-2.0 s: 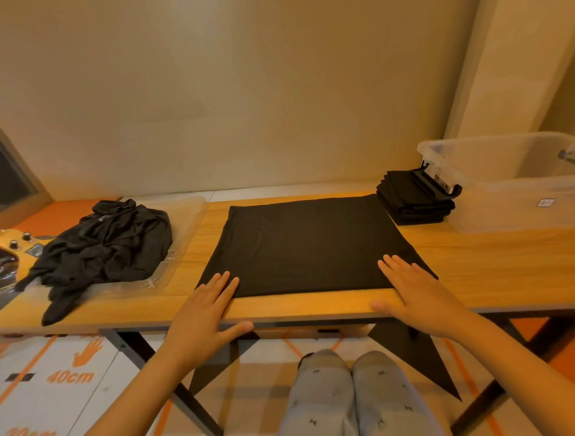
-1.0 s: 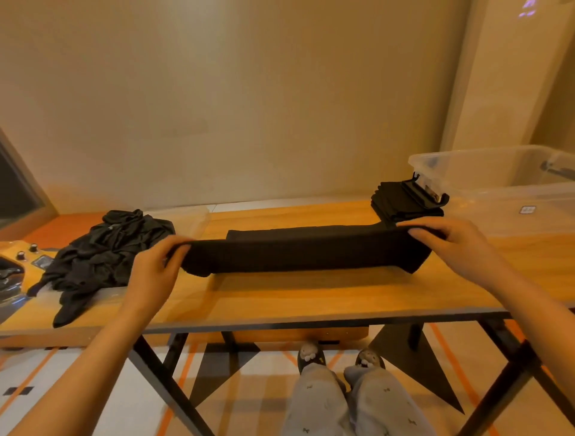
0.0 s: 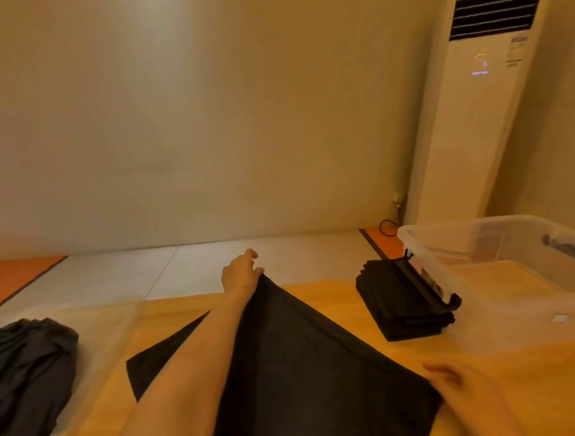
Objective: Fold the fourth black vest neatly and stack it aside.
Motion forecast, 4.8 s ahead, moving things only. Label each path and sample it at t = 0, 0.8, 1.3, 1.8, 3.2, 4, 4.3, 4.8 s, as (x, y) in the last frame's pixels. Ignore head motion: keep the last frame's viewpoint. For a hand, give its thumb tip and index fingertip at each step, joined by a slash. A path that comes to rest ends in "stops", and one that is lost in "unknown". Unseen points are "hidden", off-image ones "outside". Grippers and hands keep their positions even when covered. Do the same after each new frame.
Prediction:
black vest: (301, 369) (286, 399) (273, 417) (274, 434) outside outside outside (271, 374)
left hand: (261, 264)/(255, 256) (237, 375)/(210, 337) outside/(232, 391) outside outside outside outside (196, 329)/(196, 337)
right hand: (422, 373)/(417, 371) (332, 381)/(324, 346) (334, 424)/(326, 370) outside outside outside outside (331, 305)/(334, 306)

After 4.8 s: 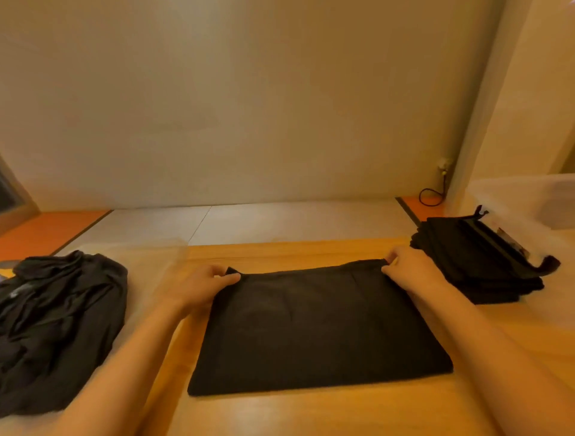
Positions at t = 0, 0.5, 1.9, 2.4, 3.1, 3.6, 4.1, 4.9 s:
black vest: (316, 325) (318, 330) (316, 327) (318, 325) (313, 333) (328, 348) (325, 360) (336, 383)
left hand: (239, 274)/(239, 282) (236, 271)/(223, 264) (266, 277)/(257, 253) (296, 335)/(290, 284) (295, 340)/(280, 294) (266, 358)/(297, 329) (327, 372)/(292, 319) (312, 386)/(303, 329)
right hand: (384, 262)/(386, 264) (390, 263)/(390, 253) (364, 261)/(368, 241) (298, 322)/(298, 288) (325, 324)/(329, 282) (371, 427)/(369, 359) (337, 348)/(324, 312) (368, 349)/(371, 307)

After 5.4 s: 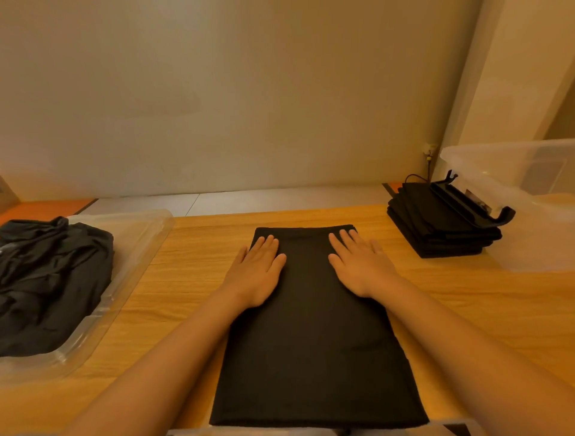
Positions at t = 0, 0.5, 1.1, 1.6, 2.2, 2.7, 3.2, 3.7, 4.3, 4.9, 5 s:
black vest: (313, 319) (313, 314) (315, 321) (311, 329) (315, 338) (312, 275) (308, 273) (309, 268) (307, 269) (306, 266) (300, 266)
left hand: (281, 254)/(276, 236) (276, 238)/(265, 219) outside/(271, 330) (243, 429)/(252, 370) (221, 412)/(238, 358) (253, 228)/(259, 235) (258, 232)/(259, 234) (260, 210)/(259, 203) (290, 246)/(290, 222) (274, 232)/(265, 202) (285, 234)/(277, 198)
right hand: (331, 252)/(333, 230) (345, 235)/(352, 215) (340, 379)/(335, 355) outside/(375, 383) (406, 361)/(384, 351) (350, 227)/(348, 235) (349, 225)/(349, 227) (350, 205)/(352, 199) (307, 243)/(309, 222) (335, 218)/(342, 194) (308, 231)/(312, 203)

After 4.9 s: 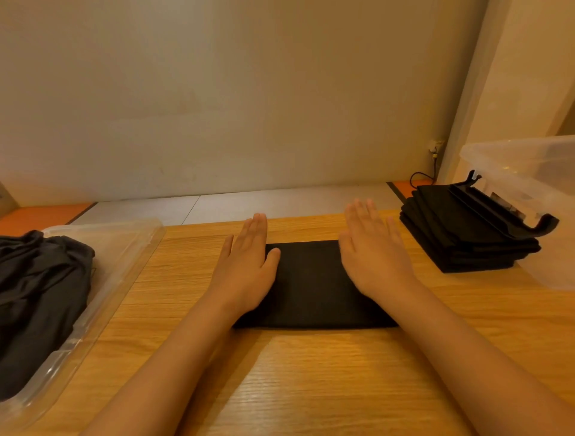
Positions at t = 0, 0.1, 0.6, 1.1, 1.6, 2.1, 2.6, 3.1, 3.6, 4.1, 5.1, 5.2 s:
black vest: (310, 284) (304, 285) (314, 286) (309, 287) (322, 290) (331, 309) (339, 328) (317, 348) (313, 334) (308, 339) (328, 401) (331, 418)
left hand: (273, 245)/(263, 210) (285, 248)/(276, 207) (287, 296)/(282, 262) (224, 285)/(207, 262) (266, 328)/(277, 278) (230, 310)/(245, 270) (295, 331)/(279, 285) (282, 300)/(262, 269) (270, 278)/(251, 245) (272, 355)/(258, 301) outside outside
right hand: (343, 228)/(350, 199) (313, 245)/(316, 211) (320, 289)/(324, 255) (341, 277)/(344, 239) (329, 303)/(327, 266) (329, 307)/(338, 277) (319, 318)/(319, 282) (280, 294)/(271, 268) (331, 269)/(336, 236) (348, 324)/(341, 282) outside outside

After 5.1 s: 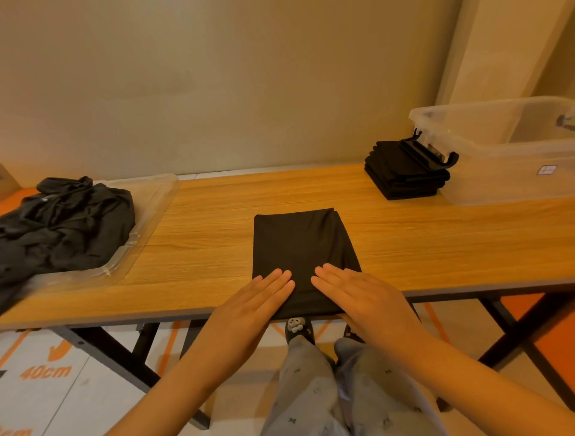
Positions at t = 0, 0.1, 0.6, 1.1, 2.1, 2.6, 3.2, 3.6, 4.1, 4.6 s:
black vest: (301, 263) (301, 265) (305, 236) (298, 241) (299, 238) (303, 235) (296, 254) (293, 246) (290, 241) (334, 228)
left hand: (267, 323)/(291, 279) (273, 320)/(293, 284) (267, 216)/(272, 224) (264, 215)/(258, 215) (294, 229)/(289, 208) (287, 233)/(286, 197) (277, 258)/(292, 242) (269, 232)/(284, 214) (291, 274)/(292, 242) (304, 257)/(299, 233)
right hand: (346, 323)/(316, 280) (352, 321)/(320, 279) (328, 214)/(325, 218) (315, 207)/(327, 204) (305, 222)/(304, 203) (331, 213)/(334, 184) (282, 304)/(301, 286) (275, 307)/(281, 277) (294, 289)/(288, 282) (316, 246)/(318, 234)

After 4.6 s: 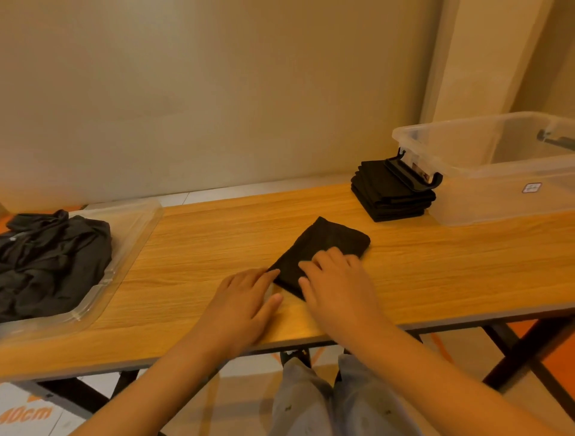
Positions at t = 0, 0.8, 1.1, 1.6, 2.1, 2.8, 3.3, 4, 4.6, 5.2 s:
black vest: (320, 255) (337, 202) (338, 203) (340, 202) (302, 211) stops
stack of folded black vests: (390, 191) (390, 191) (390, 191) (390, 191) (393, 189) (386, 190) (367, 211) (363, 210) (367, 210) (368, 207)
left hand: (285, 295)/(282, 264) (329, 200)/(335, 195) (330, 208)/(334, 199) (367, 194)/(352, 168) (394, 199)/(376, 176) (383, 185)/(358, 184) (354, 204)/(337, 200) (350, 183)/(339, 189) (355, 196)/(338, 192) (353, 195)/(336, 191)
right hand: (299, 279)/(302, 265) (336, 215)/(337, 196) (328, 216)/(333, 199) (401, 215)/(416, 197) (397, 208)/(426, 189) (395, 207)/(416, 189) (405, 205)/(397, 212) (373, 179)/(384, 179) (378, 190)/(386, 212) (377, 188)/(383, 198)

